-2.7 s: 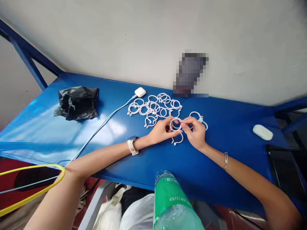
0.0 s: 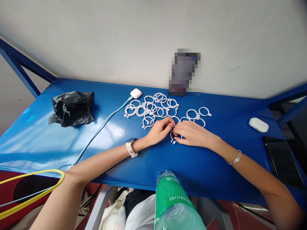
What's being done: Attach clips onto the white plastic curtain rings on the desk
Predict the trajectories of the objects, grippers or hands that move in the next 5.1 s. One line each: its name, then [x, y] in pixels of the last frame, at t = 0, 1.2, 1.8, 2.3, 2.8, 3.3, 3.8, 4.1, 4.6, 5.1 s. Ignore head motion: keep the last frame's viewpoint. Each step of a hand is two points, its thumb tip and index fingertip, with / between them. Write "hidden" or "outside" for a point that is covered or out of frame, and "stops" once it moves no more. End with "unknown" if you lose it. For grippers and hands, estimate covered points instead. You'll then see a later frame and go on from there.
white plastic curtain ring: [176, 135] [173, 127] [170, 125] [170, 125] [170, 125] [170, 126] [169, 126] [170, 127] [178, 123] [188, 112]
left hand: [173, 123]/[174, 127] [172, 121]/[173, 119] [177, 129]/[177, 119] [176, 128]/[177, 121] [176, 128]/[177, 120] [177, 128]/[178, 121] [176, 127]/[178, 121] [176, 128]/[178, 123] [175, 130]/[178, 121] [173, 129]/[178, 127]
right hand: [175, 136]/[177, 138] [171, 132]/[171, 131] [175, 124]/[175, 121] [173, 124]/[172, 121] [174, 124]/[173, 123] [174, 124]/[174, 124] [174, 124]/[176, 126] [173, 126]/[171, 125] [183, 119]/[180, 121] [194, 107]/[190, 109]

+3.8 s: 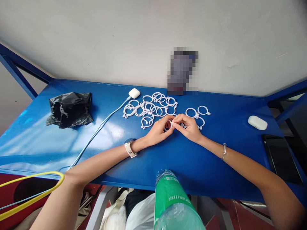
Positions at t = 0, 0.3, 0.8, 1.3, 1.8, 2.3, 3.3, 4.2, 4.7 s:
white plastic curtain ring: [168, 126] [169, 126] [177, 122] [187, 111] [181, 111] [181, 111] [180, 109] stops
left hand: [175, 127]/[177, 120] [175, 128]/[177, 123] [175, 129]/[177, 120] [172, 129]/[177, 127] [172, 129]/[177, 129] [172, 129]/[177, 130] [172, 129]/[177, 132] stops
right hand: [173, 123]/[175, 125] [172, 125]/[170, 125] [182, 118]/[178, 120] [193, 106]/[189, 108] [186, 110]/[184, 115] [189, 112]/[182, 108] [185, 110]/[182, 108] [186, 111]/[182, 104] [184, 109]/[181, 108]

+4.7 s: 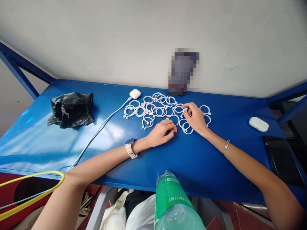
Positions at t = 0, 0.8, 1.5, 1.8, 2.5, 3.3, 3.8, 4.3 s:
right hand: [185, 110]/[182, 108] [183, 108]/[180, 109] [179, 113]/[177, 115] stops

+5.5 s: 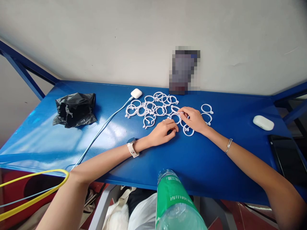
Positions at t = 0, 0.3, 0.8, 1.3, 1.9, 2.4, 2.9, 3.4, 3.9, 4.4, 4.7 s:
white plastic curtain ring: [176, 112] [176, 112] [176, 112] [176, 112] [176, 112] [176, 111] [177, 111] [176, 111] [176, 111] [173, 114] [173, 118]
left hand: [175, 130]/[178, 133] [175, 130]/[178, 133] [175, 130]/[178, 134] [175, 130]/[178, 133] [175, 130]/[178, 133] [175, 130]/[178, 133] [175, 130]/[178, 134] [175, 130]/[178, 133] [175, 130]/[179, 132] [177, 124]/[177, 116] [178, 123]/[175, 126]

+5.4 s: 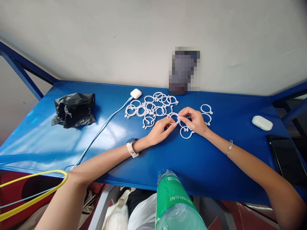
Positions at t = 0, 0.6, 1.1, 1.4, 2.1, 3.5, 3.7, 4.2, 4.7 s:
white plastic curtain ring: [173, 119] [175, 116] [178, 109] [182, 105] [187, 102] [191, 106] [185, 118] [174, 126] [173, 128]
left hand: [178, 123]/[175, 128] [176, 123]/[170, 115] [180, 134]/[180, 132] [180, 136]/[185, 130] [179, 136]/[180, 136] [180, 137]/[180, 135] [181, 133]/[178, 121] [182, 132]/[178, 124] [182, 133]/[180, 126]
right hand: [179, 117]/[181, 118] [181, 116]/[184, 116] [184, 110]/[186, 112] [187, 106]/[189, 108] [192, 102]/[193, 104] [196, 101]/[196, 101] [188, 113]/[187, 113] [177, 123]/[174, 123] [178, 124]/[175, 124]

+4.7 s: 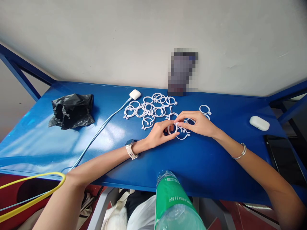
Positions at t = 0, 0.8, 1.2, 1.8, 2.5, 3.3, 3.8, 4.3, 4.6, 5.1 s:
white plastic curtain ring: [172, 128] [175, 126] [199, 107] stops
white plastic curtain ring: [204, 118] [204, 118] [204, 118] [203, 119] [172, 119] [173, 118] [171, 117] [170, 118] stops
left hand: [181, 134]/[179, 127] [181, 134]/[179, 120] [179, 132]/[178, 123] [179, 131]/[178, 125] [174, 121]/[171, 126] [170, 117]/[170, 126] [167, 115]/[169, 122] [175, 124]/[172, 111] [176, 123]/[173, 114] [176, 124]/[174, 115]
right hand: [177, 124]/[174, 124] [179, 122]/[179, 122] [202, 102]/[203, 103] [203, 121]/[205, 125] [176, 119]/[173, 120] [178, 115]/[175, 115] [177, 117]/[176, 112] [176, 117]/[176, 116] stops

